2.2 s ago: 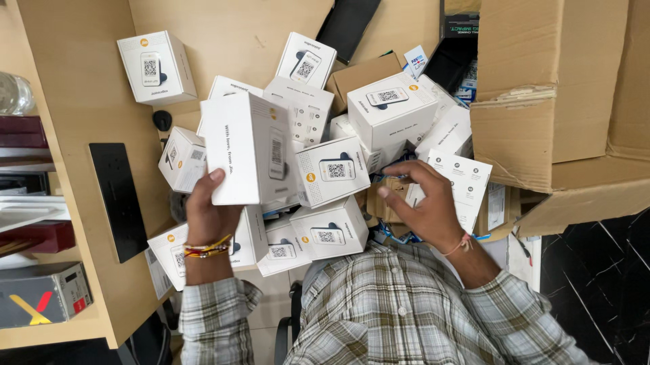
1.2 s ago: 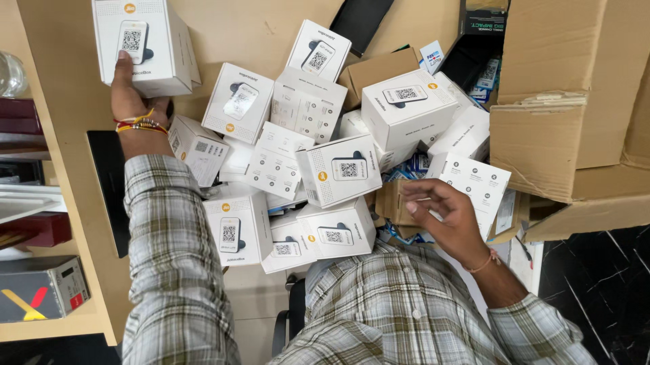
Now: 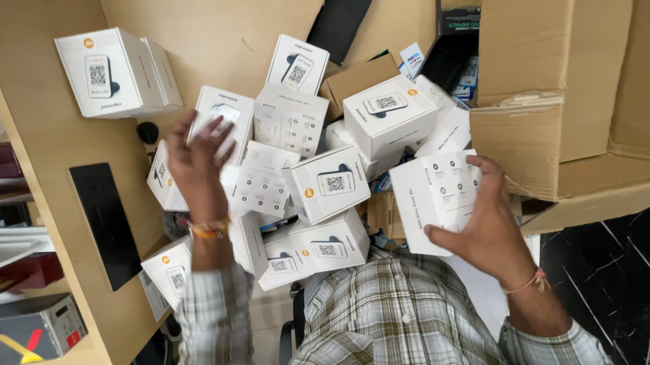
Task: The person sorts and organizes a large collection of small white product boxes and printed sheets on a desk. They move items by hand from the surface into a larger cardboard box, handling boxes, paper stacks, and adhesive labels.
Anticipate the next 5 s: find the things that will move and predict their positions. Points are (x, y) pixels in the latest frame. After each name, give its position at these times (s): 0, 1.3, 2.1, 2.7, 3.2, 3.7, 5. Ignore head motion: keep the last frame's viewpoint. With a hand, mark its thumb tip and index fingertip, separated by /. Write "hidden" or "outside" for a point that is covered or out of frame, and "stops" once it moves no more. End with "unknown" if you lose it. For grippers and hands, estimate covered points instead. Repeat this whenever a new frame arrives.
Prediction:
white Jio product box: (439, 201) (193, 52) (189, 58) (184, 64) stops
white Jio product box: (327, 185) (327, 185) (327, 185) (328, 177) (143, 35) (168, 43) (163, 59)
left hand: (203, 135)/(194, 120) (221, 61)/(190, 21) (224, 89)/(188, 35) (316, 214)/(315, 155) (179, 51)/(109, 32) (211, 72)/(164, 49) (377, 170)/(347, 93)
right hand: (429, 229)/(474, 157) (389, 216)/(388, 198) (382, 208)/(382, 188) (343, 204)/(352, 154) (360, 209)/(359, 189) (363, 210)/(360, 193) (370, 151)/(404, 89)

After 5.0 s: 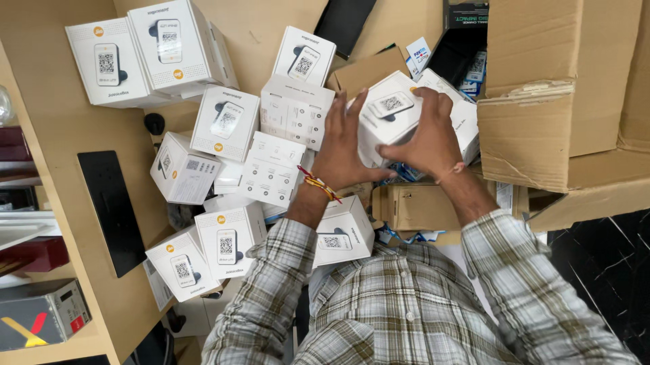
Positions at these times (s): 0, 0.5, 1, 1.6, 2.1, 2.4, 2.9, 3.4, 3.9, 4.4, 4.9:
white Jio product box: (391, 114) (179, 42) (89, 56) (89, 62) stops
white Jio product box: (272, 169) (272, 169) (272, 169) (282, 169) (326, 135) (331, 91) (236, 38) (245, 42) (260, 42) (260, 42) (270, 48)
white Jio product box: (297, 113) (297, 113) (297, 113) (297, 113) (297, 113) (297, 113) (297, 113) (297, 113) (297, 113) (297, 109) (356, 111)
left hand: (389, 169)/(361, 91) (217, 72)/(156, 48) (142, 87)/(74, 68) (303, 195)/(258, 151) (314, 159)/(316, 137) (312, 170)/(307, 139) (327, 247)/(310, 225) (315, 237)/(300, 218) (255, 113)/(241, 91) (252, 66)/(235, 52) (279, 83)/(300, 38)
right hand: (381, 150)/(418, 90) (378, 167)/(390, 135) (388, 207)/(392, 183) (379, 220)/(391, 182) (344, 184)/(364, 135) (351, 117)/(356, 83) (222, 16)/(239, 7) (244, 64)/(250, 24) (300, 75)/(300, 52) (309, 131)/(327, 78) (365, 141)/(399, 112)

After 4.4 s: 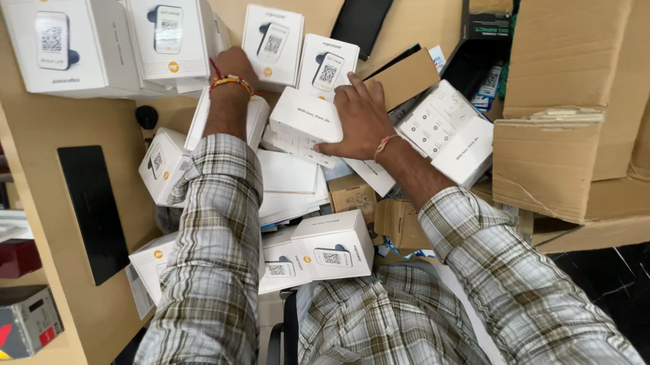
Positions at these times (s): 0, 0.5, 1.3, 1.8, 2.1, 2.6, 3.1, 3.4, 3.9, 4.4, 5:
white Jio product box: (272, 45) (278, 52) (252, 46) hidden hidden hidden hidden hidden hidden hidden hidden
white Jio product box: (307, 126) (380, 143) (378, 124) (262, 40) (241, 38) (259, 31) (259, 31) (259, 31) (259, 31) (259, 31) hidden
white Jio product box: (225, 120) (225, 120) (225, 120) (236, 112) (240, 120) (184, 62) (162, 29) (157, 26) stops
white Jio product box: (328, 67) (328, 67) (328, 67) (328, 67) (328, 67) (328, 67) (328, 67) (334, 72) (333, 79) (282, 47) (231, 28)
white Jio product box: (374, 175) (374, 175) (374, 175) (374, 175) (374, 175) (374, 175) (374, 175) (374, 175) (390, 153) (389, 161) (388, 162)
left hand: (256, 70)/(239, 53) (285, 91)/(311, 44) (281, 70)/(264, 26) (263, 128)/(199, 84) (262, 153)/(215, 101) (224, 88)/(149, 45) (206, 19)/outside (321, 95)/(323, 69) (349, 121)/(312, 74) (312, 92)/(255, 75) (281, 74)/(254, 9)
right hand: (318, 149)/(340, 93) (382, 172)/(419, 141) (401, 138)/(388, 135) (280, 36)/(298, 20) (264, 56)/(276, 33) (327, 130)/(327, 97) (333, 140)/(330, 100) (331, 136)/(343, 93) (362, 173)/(384, 137) (370, 188)/(396, 154) (373, 179)/(397, 153)

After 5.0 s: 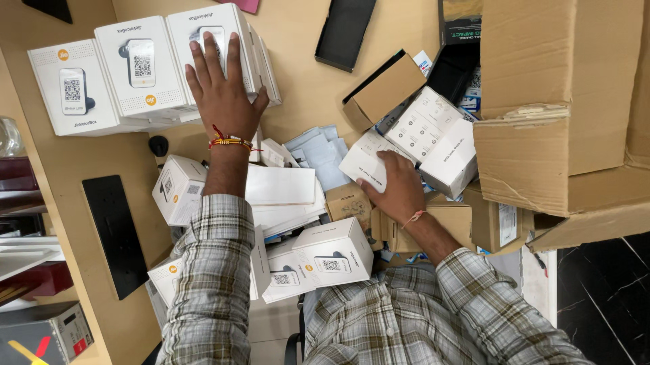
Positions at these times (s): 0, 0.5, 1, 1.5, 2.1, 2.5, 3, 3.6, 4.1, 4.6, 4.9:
small brown box with white label: (386, 91) (384, 89) (348, 88) (297, 43) (296, 58) (288, 56) (288, 56) hidden hidden hidden hidden
small brown box with tab flap: (432, 227) (432, 227) (432, 227) (432, 227) (417, 224) (426, 201) (401, 118) (284, 51) (292, 96) stops
small plain brown box: hidden hidden hidden hidden hidden (410, 197) (410, 197) (410, 197) (424, 202) (413, 228) (384, 186)
left hand: (264, 89)/(231, 33) (341, 166)/(327, 141) (364, 139)/(321, 87) (323, 85)/(290, 48) (332, 87)/(335, 49) (339, 74)/(326, 47) (348, 108)/(333, 86) (302, 122)/(293, 80) (362, 190)/(346, 152) (362, 285)/(349, 228) (356, 286)/(338, 230)
right hand: (362, 180)/(384, 153) (351, 98)/(407, 71) (353, 130)/(373, 92) (378, 177)/(382, 164) (424, 255)/(417, 190) (436, 238)/(454, 175) (405, 137)/(425, 99) (309, 92)/(323, 56) (399, 229)/(414, 192) (417, 240)/(408, 201) (391, 208)/(408, 133)

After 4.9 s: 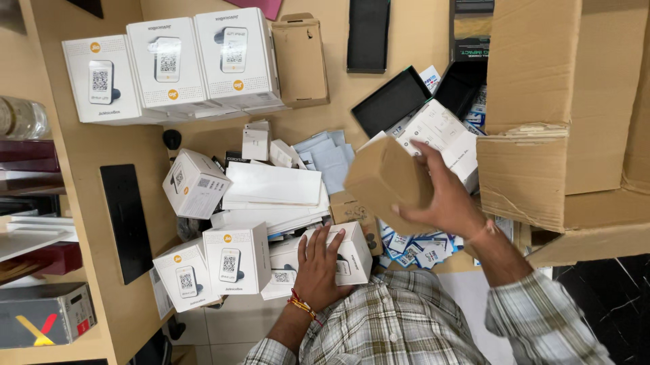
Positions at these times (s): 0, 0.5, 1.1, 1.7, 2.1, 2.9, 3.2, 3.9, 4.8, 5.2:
white Jio product box: (337, 255) (327, 258) (331, 230) (359, 188) (361, 219) (372, 212) (378, 243) (425, 240) (415, 236) (415, 236)
white Jio product box: (196, 185) (196, 185) (196, 185) (196, 185) (194, 178) (316, 205) (303, 198) (318, 142) stops
small plain brown box: (389, 184) (287, 47) (294, 53) stops
small brown box with printed drawings: (355, 217) (355, 217) (355, 217) (355, 217) (355, 217) (355, 217) (355, 217) (368, 222) (397, 92) (348, 39)
left hand: (355, 287)/(340, 231) (339, 289)/(320, 234) (334, 269)/(291, 213) (367, 225)/(324, 172) (232, 182)/(169, 181) (325, 248)/(297, 196) (315, 234)/(282, 199) (388, 263)/(385, 220) (372, 239)/(336, 191) (340, 261)/(319, 231)
right hand: (394, 211)/(414, 140) (301, 103)/(293, 44) (367, 170)/(367, 160) (383, 227)/(395, 189) (365, 223)/(382, 194) (382, 214)/(391, 177) (391, 247)/(397, 206) (439, 242)/(445, 234) (399, 110)/(426, 76) (358, 45)/(368, 21)

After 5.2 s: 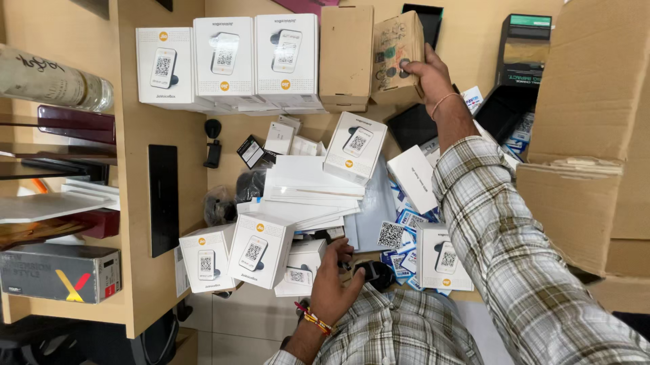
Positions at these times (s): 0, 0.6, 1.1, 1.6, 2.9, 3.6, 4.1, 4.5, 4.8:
white Jio product box: (260, 250) (260, 250) (260, 250) (260, 250) (338, 241) (362, 235) stops
small brown box with printed drawings: (397, 58) (395, 67) (390, 73) (390, 73) (390, 73) (390, 73) (390, 73) (390, 73) hidden
small brown box with white label: hidden hidden hidden hidden (541, 276) (484, 316) (410, 194) (425, 63) (394, 53)
left hand: (362, 271)/(345, 239) (347, 258)/(331, 231) (345, 262)/(330, 236) (323, 258)/(313, 243) (361, 277)/(328, 229) (405, 286)/(383, 244) (396, 209)/(376, 178) (358, 119)/(354, 55) (347, 110)/(354, 56)
right hand: (407, 64)/(420, 42) (402, 77)/(424, 58) (391, 107)/(414, 83) (404, 123)/(419, 103) (486, 285)/(541, 266) (465, 334)/(517, 306) (397, 237)/(446, 181) (397, 97)/(441, 52) (387, 92)/(404, 57)

